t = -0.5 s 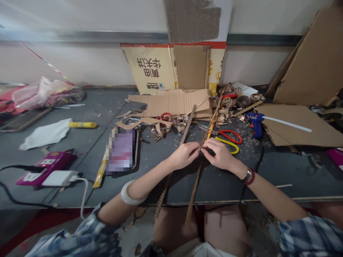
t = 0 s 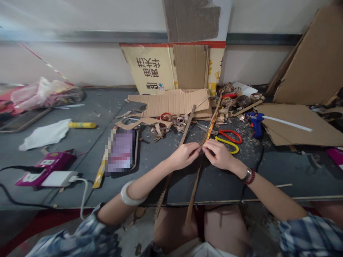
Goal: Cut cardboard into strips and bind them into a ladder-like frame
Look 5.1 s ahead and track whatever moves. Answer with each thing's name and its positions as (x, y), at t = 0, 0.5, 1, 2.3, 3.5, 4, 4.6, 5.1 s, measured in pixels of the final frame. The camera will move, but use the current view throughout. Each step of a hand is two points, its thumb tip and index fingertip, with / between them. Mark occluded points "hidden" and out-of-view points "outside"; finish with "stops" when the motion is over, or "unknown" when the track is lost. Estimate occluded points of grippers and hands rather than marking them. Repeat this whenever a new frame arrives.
left hand: (200, 150)/(199, 155) (200, 150)/(199, 156) (201, 151)/(198, 157) (200, 151)/(197, 158) (199, 145)/(200, 151) (200, 145)/(201, 151) (204, 149)/(206, 148) (204, 150)/(206, 148)
right hand: (204, 150)/(202, 152) (205, 149)/(203, 152) (204, 150)/(203, 154) (206, 149)/(207, 153) (211, 141)/(207, 142) (205, 144)/(207, 137) (206, 145)/(203, 146) (209, 142)/(206, 142)

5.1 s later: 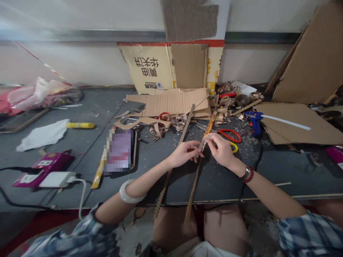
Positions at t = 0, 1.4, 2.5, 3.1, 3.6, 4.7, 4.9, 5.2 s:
long thin cardboard strip: (211, 121) (209, 127) (207, 134) (205, 139) (204, 142) (200, 152) (200, 149) (199, 156)
orange printed paper layer: hidden hidden hidden (210, 132) (216, 129) (219, 129) (216, 124) (208, 125)
left hand: (203, 150)/(205, 147) (203, 149)/(205, 147) (203, 153)/(204, 150) (203, 150)/(206, 147) (204, 152)/(204, 151) (204, 154)/(207, 149) (202, 152)/(206, 149) (204, 155)/(204, 155)
right hand: (208, 141)/(205, 141) (205, 144)/(204, 145) (206, 141)/(204, 140) (208, 141)/(205, 141) (212, 137)/(212, 132) (220, 131)/(218, 128) (213, 135)/(214, 129) (208, 139)/(206, 137)

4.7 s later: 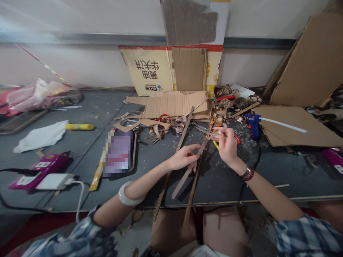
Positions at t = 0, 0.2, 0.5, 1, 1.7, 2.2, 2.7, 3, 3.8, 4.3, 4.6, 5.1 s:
long thin cardboard strip: (199, 153) (199, 151) (198, 158) (197, 164) (195, 167) (197, 177) (190, 178) (190, 178) (186, 175) (189, 176) (193, 174) (198, 155)
orange printed paper layer: (218, 131) (216, 126) (207, 127) (204, 133) (213, 130) (205, 136) (229, 125) (214, 129) (232, 122) (226, 85) (218, 91) hidden
left hand: (203, 156)/(206, 151) (202, 154)/(206, 151) (203, 157)/(203, 157) (202, 152)/(203, 149) (203, 156)/(202, 153) (204, 154)/(204, 151) (203, 162)/(208, 157) (202, 162)/(204, 158) (203, 158)/(205, 159) (200, 149)/(201, 149) (198, 144)/(198, 145) (188, 133)/(186, 135)
right hand: (219, 134)/(217, 130) (213, 137)/(213, 131) (207, 141)/(205, 139) (207, 144)/(203, 144) (210, 138)/(210, 132) (204, 147)/(202, 148) (230, 126)/(228, 124) (209, 139)/(209, 134) (240, 115)/(237, 114) (225, 82)/(228, 83) (217, 105)/(222, 111) (199, 166)/(204, 163)

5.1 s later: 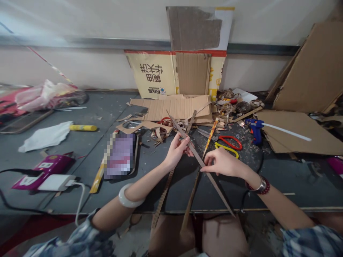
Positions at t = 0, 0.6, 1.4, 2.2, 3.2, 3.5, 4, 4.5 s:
long thin cardboard strip: (199, 160) (196, 152) (200, 135) (219, 125) (197, 104) stops
left hand: (190, 138)/(188, 139) (182, 132)/(180, 134) (188, 138)/(192, 133) (203, 161)/(208, 160) (198, 152)/(200, 144) stops
right hand: (201, 172)/(206, 168) (202, 168)/(207, 162) (207, 155)/(207, 157) (213, 142)/(206, 140) (205, 155)/(205, 156) (202, 160)/(201, 160) stops

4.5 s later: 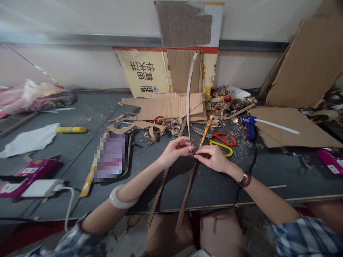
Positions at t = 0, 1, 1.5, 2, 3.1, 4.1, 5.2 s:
long thin cardboard strip: (188, 102) (189, 101) (185, 104) (181, 108) (185, 104) (188, 107) (187, 112)

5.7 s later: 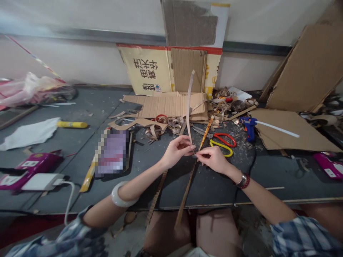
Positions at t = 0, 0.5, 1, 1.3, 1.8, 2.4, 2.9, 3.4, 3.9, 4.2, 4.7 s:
long thin cardboard strip: (188, 111) (187, 110) (187, 105) (187, 108) (188, 110) (188, 107) (193, 112) (194, 116) (203, 118) (216, 123) (215, 124)
left hand: (194, 148)/(192, 141) (194, 147)/(192, 140) (193, 147)/(192, 139) (194, 147)/(192, 140) (194, 148)/(192, 140) (195, 148)/(192, 140) (195, 148)/(194, 140) (195, 148)/(194, 141) (195, 153)/(196, 152) (194, 153)/(196, 152) (194, 153)/(197, 154)

